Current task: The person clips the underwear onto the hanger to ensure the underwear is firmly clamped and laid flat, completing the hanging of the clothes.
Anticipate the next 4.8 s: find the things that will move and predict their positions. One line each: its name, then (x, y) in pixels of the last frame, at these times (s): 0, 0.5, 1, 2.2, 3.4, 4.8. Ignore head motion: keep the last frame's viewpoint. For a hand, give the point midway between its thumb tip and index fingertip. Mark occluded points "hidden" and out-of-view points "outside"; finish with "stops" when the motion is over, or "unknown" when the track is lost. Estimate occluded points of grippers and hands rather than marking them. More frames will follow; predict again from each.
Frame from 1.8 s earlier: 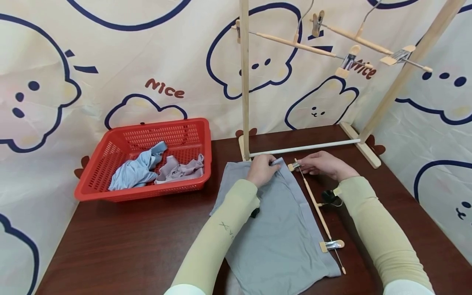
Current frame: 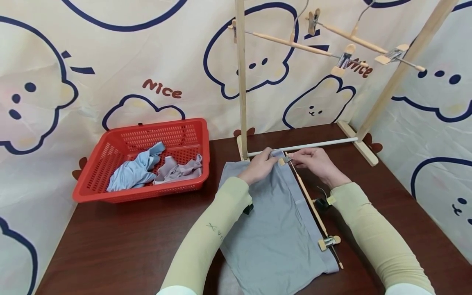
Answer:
grey boxer shorts: (273, 223) (274, 213) (274, 207) (275, 204) (265, 187) (268, 194)
wooden clip hanger: (312, 203) (313, 191) (311, 182) stops
left hand: (271, 157) (255, 159) (233, 152) (241, 151) (294, 215) (315, 251)
right hand: (286, 156) (295, 147) (296, 144) (301, 144) (323, 193) (324, 219)

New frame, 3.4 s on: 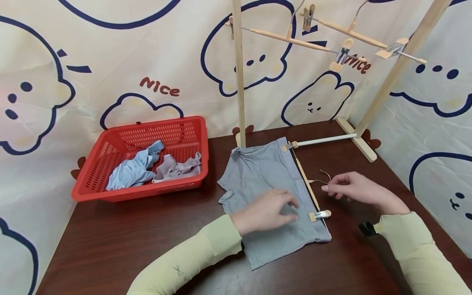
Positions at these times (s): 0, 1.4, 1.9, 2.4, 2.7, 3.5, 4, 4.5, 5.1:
left hand: (292, 212) (314, 247) (318, 234) (313, 229) (307, 228) (297, 203) (298, 211) (293, 215) (294, 220)
right hand: (321, 190) (322, 216) (326, 213) (329, 215) (331, 218) (329, 216) (326, 212) stops

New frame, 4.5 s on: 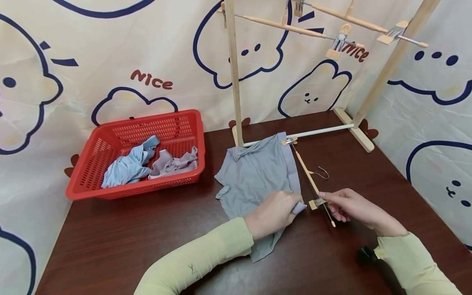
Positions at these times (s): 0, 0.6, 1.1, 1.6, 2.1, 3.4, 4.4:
grey boxer shorts: (258, 184) (258, 184) (259, 184) (258, 184) (258, 184) (264, 182) (271, 197)
left hand: (292, 208) (292, 213) (294, 210) (299, 213) (301, 212) (306, 204) (237, 89)
right hand: (323, 205) (321, 206) (318, 205) (313, 205) (306, 193) (298, 170) (300, 174)

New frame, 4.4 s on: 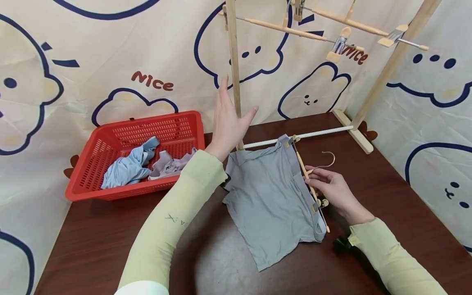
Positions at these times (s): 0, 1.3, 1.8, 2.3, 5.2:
grey boxer shorts: (271, 198) (322, 164) (350, 140) (377, 103) (388, 88)
wooden clip hanger: (306, 174) (350, 137) (376, 103) (411, 67) (410, 21)
right hand: (300, 175) (345, 135) (369, 105) (403, 63) unknown

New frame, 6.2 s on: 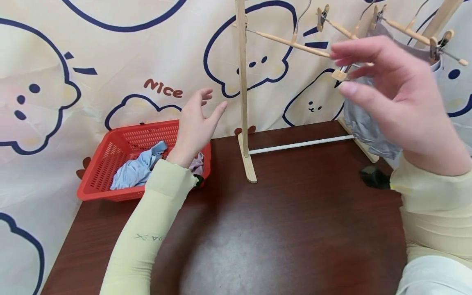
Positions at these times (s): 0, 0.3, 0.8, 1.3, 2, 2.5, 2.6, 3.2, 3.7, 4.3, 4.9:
lilac underwear: (197, 165) (197, 165) (197, 165) (197, 165) (197, 165) (179, 168) (179, 168) (180, 166) (179, 162) (190, 154) (198, 155)
left hand: (215, 96) (200, 100) (184, 119) (172, 141) (163, 172) (158, 178) unknown
right hand: (334, 69) (297, 101) (248, 134) (207, 164) (193, 182) (194, 183) (193, 183) (193, 183) (192, 181) (194, 160) (213, 160)

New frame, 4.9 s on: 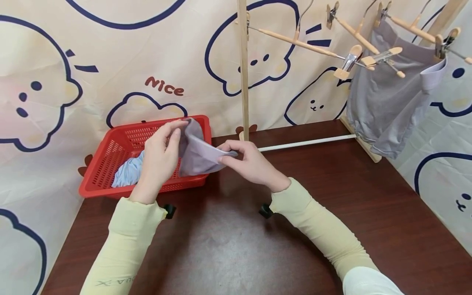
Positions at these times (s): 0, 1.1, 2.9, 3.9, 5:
lilac underwear: (198, 154) (242, 157) (222, 191) (271, 224) (263, 222)
left hand: (179, 125) (183, 139) (214, 115) (268, 173) (250, 269)
right hand: (214, 159) (290, 141) (291, 252) (313, 234) (306, 271)

